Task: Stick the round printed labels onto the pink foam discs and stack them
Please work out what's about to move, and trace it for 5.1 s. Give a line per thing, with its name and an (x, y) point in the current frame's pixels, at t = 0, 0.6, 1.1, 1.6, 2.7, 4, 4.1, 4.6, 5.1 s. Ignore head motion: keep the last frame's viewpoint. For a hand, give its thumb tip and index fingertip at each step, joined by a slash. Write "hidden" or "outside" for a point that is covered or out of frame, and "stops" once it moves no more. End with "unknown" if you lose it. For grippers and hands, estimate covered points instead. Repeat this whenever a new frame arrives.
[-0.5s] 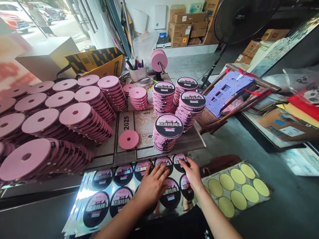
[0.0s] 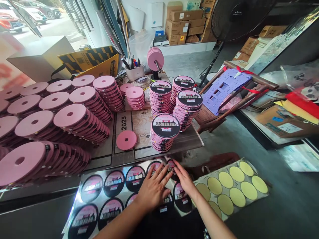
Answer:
pink foam disc: (127, 140) (127, 140) (127, 140) (127, 140) (127, 140) (132, 158) (130, 169) (130, 189) (129, 190)
round black and pink printed label: (173, 169) (162, 172) (162, 172) (162, 172) (161, 174) (138, 182) (131, 185) (130, 192) (129, 193)
glossy sheet of round printed labels: (135, 195) (119, 208) (119, 211) stops
left hand: (167, 190)/(172, 172) (159, 184)/(161, 167) (159, 184)/(160, 167) (158, 185)/(160, 168) (158, 185)/(160, 169) (127, 161)/(121, 151) (125, 175)/(123, 160) (119, 221)/(123, 175) (125, 218)/(122, 176)
right hand: (175, 166)/(172, 159) (163, 165)/(162, 162) (162, 163)/(161, 161) (162, 162)/(162, 161) (164, 166)/(162, 165) (147, 174)/(152, 168) (141, 175)/(146, 169) (137, 183)/(143, 177) (137, 183)/(143, 178)

